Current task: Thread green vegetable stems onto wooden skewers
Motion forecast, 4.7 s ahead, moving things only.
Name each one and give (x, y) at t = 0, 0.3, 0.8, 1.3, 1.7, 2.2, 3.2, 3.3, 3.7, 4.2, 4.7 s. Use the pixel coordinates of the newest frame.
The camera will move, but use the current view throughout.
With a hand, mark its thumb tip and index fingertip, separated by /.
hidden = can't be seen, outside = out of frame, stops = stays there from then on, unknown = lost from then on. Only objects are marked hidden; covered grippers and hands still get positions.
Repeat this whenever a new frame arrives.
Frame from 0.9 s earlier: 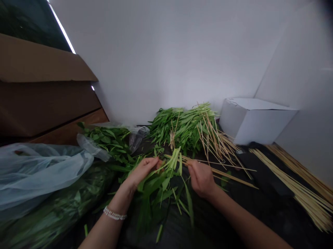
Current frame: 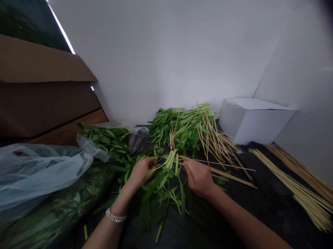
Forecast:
wooden skewer threaded with greens: (180, 163) (179, 164) (176, 163) (176, 163) (176, 164) (175, 164) (157, 153) (154, 151) (186, 116) (243, 92) (247, 96)
leafy green stem: (147, 176) (147, 171) (151, 177) (152, 177) (155, 178) (155, 180) hidden hidden hidden hidden hidden
left hand: (155, 166)/(156, 167) (152, 152)/(150, 150) (160, 157)/(159, 155) (160, 158)/(159, 156) (162, 159)/(160, 157) (161, 160)/(160, 159) (145, 149)/(145, 151) (141, 148)/(140, 149) (167, 168)/(168, 157) (173, 183)/(176, 177) (173, 183)/(176, 177)
right hand: (187, 168)/(182, 167) (185, 168)/(181, 168) (184, 168)/(179, 167) (184, 168)/(179, 167) (184, 169)/(178, 166) (184, 170)/(177, 166) (186, 163)/(181, 159) (187, 161)/(183, 160) (205, 149)/(200, 148) (237, 129)/(235, 132) (242, 130)/(241, 133)

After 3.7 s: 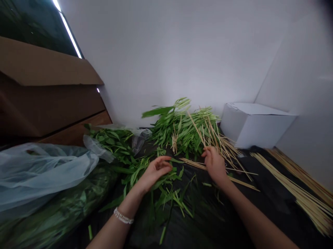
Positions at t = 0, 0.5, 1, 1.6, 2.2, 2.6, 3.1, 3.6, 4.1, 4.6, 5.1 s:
wooden skewer threaded with greens: (190, 119) (245, 97) (248, 101) (183, 110) (178, 121) stops
thin wooden skewer: hidden hidden hidden hidden (215, 168) (218, 169) (208, 165) (201, 165) (200, 164) (197, 165) (204, 168)
left hand: (171, 169)/(172, 159) (176, 185)/(179, 178) (176, 185)/(179, 179) (175, 185)/(179, 179) (177, 185)/(179, 180) (174, 174)/(177, 173) (156, 157)/(156, 156) (173, 178)/(172, 177) (153, 168)/(147, 156) (157, 156)/(159, 153) (168, 174)/(168, 172)
right hand: (208, 151)/(203, 150) (239, 133)/(237, 135) (244, 134)/(243, 137) (181, 131)/(180, 131) (192, 148)/(189, 150) (197, 164)/(198, 164) (193, 158)/(193, 158) (182, 162)/(178, 161) (184, 167)/(178, 161) (184, 163)/(178, 158) (188, 161)/(186, 162)

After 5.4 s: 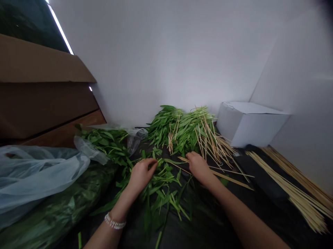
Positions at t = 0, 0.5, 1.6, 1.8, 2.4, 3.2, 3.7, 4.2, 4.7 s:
wooden skewer: (211, 172) (209, 168) (200, 169) (200, 170) (200, 170) (189, 175) stops
leafy green stem: hidden hidden (154, 178) (153, 177) (143, 167) (152, 173) stops
left hand: (157, 164)/(158, 163) (149, 158)/(151, 153) (160, 169)/(161, 168) (158, 168)/(158, 169) (143, 150)/(149, 150) (158, 160)/(159, 157) stops
right hand: (192, 159)/(187, 159) (204, 160)/(201, 163) (180, 163)/(180, 165) (180, 163)/(180, 165) (180, 164)/(179, 165) (175, 169)/(172, 165) (174, 169)/(170, 166) stops

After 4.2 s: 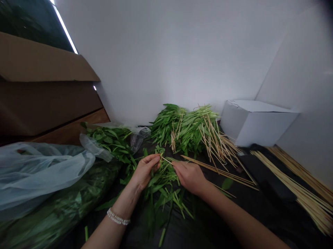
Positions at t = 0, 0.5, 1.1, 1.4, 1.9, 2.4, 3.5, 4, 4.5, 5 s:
wooden skewer: (193, 174) (193, 174) (193, 175) (193, 172) (200, 159) (209, 157) (191, 169) (191, 169) (191, 170) (191, 172)
leafy green stem: (155, 172) (155, 171) (160, 173) (163, 168) (187, 159) (201, 156) (169, 173) (169, 173) (169, 173) (170, 175)
leafy green stem: hidden hidden hidden hidden (164, 181) (160, 183) (156, 170) (156, 170) (158, 170) (166, 176)
left hand: (162, 158)/(160, 156) (161, 158)/(160, 156) (168, 164)/(167, 162) (163, 158)/(163, 156) (173, 177)/(172, 178) (166, 167)/(164, 169) (161, 156)/(160, 154) (160, 157)/(160, 154) (161, 157)/(161, 156) (166, 161)/(166, 162)
right hand: (176, 168)/(171, 164) (175, 169)/(171, 166) (175, 170)/(170, 166) (179, 163)/(174, 162) (194, 152)/(189, 150) (203, 150)/(198, 145) (180, 164)/(175, 161) (180, 165)/(175, 161) (179, 165)/(174, 161) (178, 167)/(173, 164)

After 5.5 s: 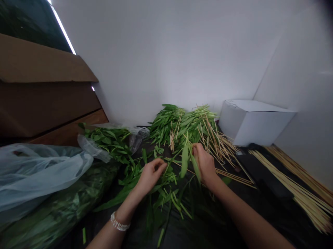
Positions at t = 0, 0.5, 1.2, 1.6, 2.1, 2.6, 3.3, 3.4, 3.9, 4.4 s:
wooden skewer: (200, 154) (200, 154) (187, 167) (187, 167) (188, 167) (187, 168) (187, 168) (187, 168) (188, 170) (188, 171)
leafy green stem: hidden (165, 173) (158, 172) (159, 174) (157, 173) (157, 173) (156, 173) (156, 173) (156, 175) (156, 177)
left hand: (167, 165)/(166, 169) (168, 172)/(168, 173) (160, 157)/(159, 156) (160, 158)/(159, 156) (159, 158)/(158, 154) (159, 157)/(159, 156) (160, 157)/(159, 156) (160, 158)/(159, 156) (161, 159)/(159, 158) (162, 161)/(161, 160)
right hand: (194, 150)/(190, 149) (195, 150)/(190, 148) (181, 164)/(176, 162) (180, 164)/(175, 163) (180, 164)/(175, 162) (180, 165)/(174, 162) (180, 165)/(174, 162) (180, 165)/(174, 162) (179, 167)/(173, 164) (178, 169)/(172, 165)

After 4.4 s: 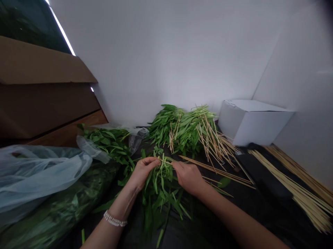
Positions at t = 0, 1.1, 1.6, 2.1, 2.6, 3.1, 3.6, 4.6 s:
wooden skewer: (187, 172) (200, 153) (200, 153) (196, 155) (185, 165) stops
leafy green stem: (156, 177) (169, 169) (168, 164) (164, 166) hidden hidden hidden hidden
leafy green stem: hidden hidden (157, 180) (153, 177) (149, 174) (151, 176) stops
left hand: (161, 161)/(160, 161) (164, 168)/(166, 168) (165, 174)/(172, 168) unknown
right hand: (177, 169)/(172, 165) (196, 149)/(191, 147) (195, 148)/(191, 148) (192, 152)/(187, 150) (180, 162)/(175, 162) (178, 165)/(173, 163) stops

